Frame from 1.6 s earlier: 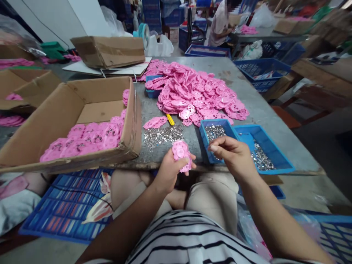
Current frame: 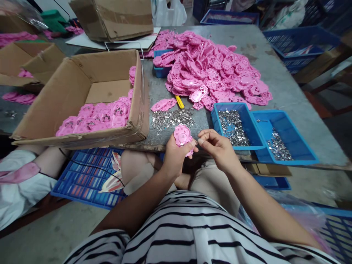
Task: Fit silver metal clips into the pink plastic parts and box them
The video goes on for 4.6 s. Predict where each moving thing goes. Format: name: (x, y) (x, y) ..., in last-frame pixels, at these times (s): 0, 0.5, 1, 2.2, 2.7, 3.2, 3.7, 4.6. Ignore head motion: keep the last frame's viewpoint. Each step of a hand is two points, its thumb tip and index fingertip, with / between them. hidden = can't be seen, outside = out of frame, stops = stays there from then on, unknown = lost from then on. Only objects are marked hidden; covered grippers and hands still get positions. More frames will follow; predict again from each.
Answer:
right hand: (197, 140)/(200, 145) (197, 142)/(200, 147) (200, 143)/(199, 147) (195, 143)/(198, 150) (196, 142)/(200, 149) (222, 126)/(224, 124) (231, 129)/(227, 130) (198, 143)/(191, 141)

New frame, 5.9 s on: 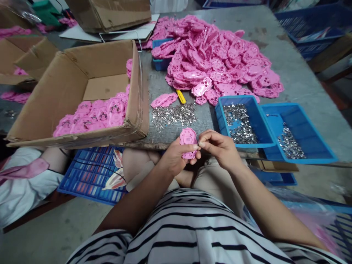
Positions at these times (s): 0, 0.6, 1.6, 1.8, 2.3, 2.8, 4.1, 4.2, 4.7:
pink plastic part: (188, 142) (182, 136) (190, 143) (191, 143) (193, 142) (192, 144) (187, 141) (186, 140) (184, 140)
left hand: (202, 147)/(195, 140) (195, 138)/(185, 135) (174, 131)/(192, 129) (179, 130)/(196, 129) (182, 125)/(199, 133) (202, 148)/(196, 138) (201, 144)/(190, 137) (201, 143)/(190, 136) (198, 143)/(188, 137)
right hand: (198, 143)/(200, 146) (195, 141)/(199, 146) (193, 146)/(198, 154) (193, 145)/(199, 152) (267, 114)/(270, 114) (271, 129)/(273, 132) (202, 143)/(198, 146) (202, 142)/(196, 144) (198, 142)/(195, 146)

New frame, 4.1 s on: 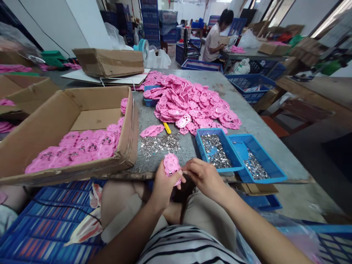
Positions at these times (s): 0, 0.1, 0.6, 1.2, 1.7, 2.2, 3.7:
pink plastic part: (172, 168) (171, 167) (169, 167) (167, 166) (166, 168) (167, 174) (165, 170)
left hand: (184, 171)/(175, 164) (184, 170)/(175, 163) (182, 170)/(173, 164) (173, 169)/(169, 164) (175, 173)/(170, 166) (173, 161)/(176, 156) (176, 171)/(174, 155)
right hand: (185, 169)/(182, 172) (185, 169)/(181, 170) (182, 168)/(179, 173) (179, 168)/(178, 171) (178, 171)/(180, 175) (177, 169)/(180, 174) (178, 158)/(181, 161)

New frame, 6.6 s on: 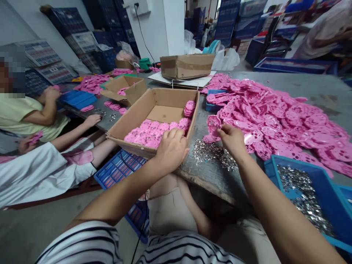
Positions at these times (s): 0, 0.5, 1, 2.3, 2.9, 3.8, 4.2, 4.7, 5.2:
pink plastic part: (214, 127) (216, 137) (218, 145) (215, 159) (243, 183) (283, 183) (281, 186) (234, 189) (216, 180)
large open cardboard box: (157, 123) (155, 123) (161, 126) (149, 131) (159, 130) (174, 131) (171, 133) stops
left hand: (187, 149)/(184, 143) (157, 151)/(157, 147) (147, 161)/(151, 156) (165, 146)/(168, 143) (176, 144)/(173, 147) (189, 147)/(186, 138) (207, 163)/(201, 149) (227, 178)/(222, 164) (226, 186)/(220, 177)
right hand: (217, 130)/(215, 132) (218, 143)/(217, 145) (218, 151)/(219, 152) (218, 168)/(219, 169) (252, 191)/(246, 193) (288, 191)/(279, 186) (282, 192)/(278, 192) (242, 191)/(236, 185) (254, 194)/(248, 191)

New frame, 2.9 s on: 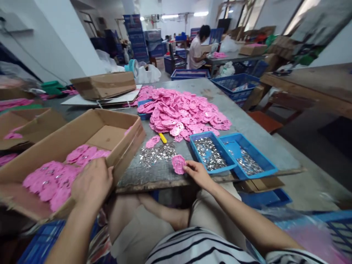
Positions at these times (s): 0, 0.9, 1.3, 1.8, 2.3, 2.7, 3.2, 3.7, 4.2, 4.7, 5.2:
pink plastic part: (179, 164) (200, 150) (198, 152) (174, 173) (161, 173) (162, 164) (160, 164) (164, 166) (174, 165) (169, 166) (170, 170)
large open cardboard box: (77, 160) (96, 154) (95, 159) stops
left hand: (110, 164)/(109, 168) (124, 160)/(120, 153) (153, 165)/(144, 155) (166, 167)/(162, 158) (167, 175)/(164, 170) (165, 160)/(164, 159) (164, 162)/(164, 160) (169, 163)/(168, 161) (177, 164)/(175, 162) (175, 166)/(172, 162) (179, 172)/(172, 170)
right hand: (184, 167)/(183, 170) (202, 153)/(200, 153) (198, 156)/(199, 157) (177, 171)/(174, 169) (189, 168)/(185, 168) (183, 153)/(180, 150) (182, 155)/(180, 156) (186, 156)/(183, 156) (187, 158)/(184, 156) (185, 155)/(188, 159) (177, 173)/(180, 172)

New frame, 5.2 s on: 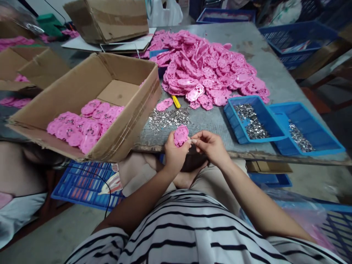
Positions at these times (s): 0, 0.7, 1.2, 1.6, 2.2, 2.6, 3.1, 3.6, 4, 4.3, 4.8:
pink plastic part: (181, 136) (182, 140) (184, 139) (182, 146) (182, 147) (183, 149) (184, 144) (187, 148) (189, 149) (187, 149) (186, 148)
blue tray of metal clips: (254, 120) (254, 120) (254, 120) (254, 120) (254, 120) (254, 120) (254, 120) (245, 122) (241, 126) stops
left hand: (190, 140)/(183, 137) (180, 136)/(184, 129) (183, 137)/(183, 126) (192, 156)/(181, 140) (194, 158)/(181, 143) (195, 157)/(184, 145) (191, 156)/(182, 135) (192, 159)/(185, 135) (194, 160)/(187, 135) (193, 160)/(187, 136) (190, 157)/(185, 135)
right hand: (189, 140)/(192, 141) (190, 141)/(193, 144) (189, 141)/(191, 143) (190, 145)/(192, 148) (189, 146)/(192, 150) (189, 146)/(194, 150) (248, 108)/(251, 100) (237, 124)/(234, 123) (230, 125)/(229, 125) (229, 126)/(230, 126) (239, 126)/(231, 123)

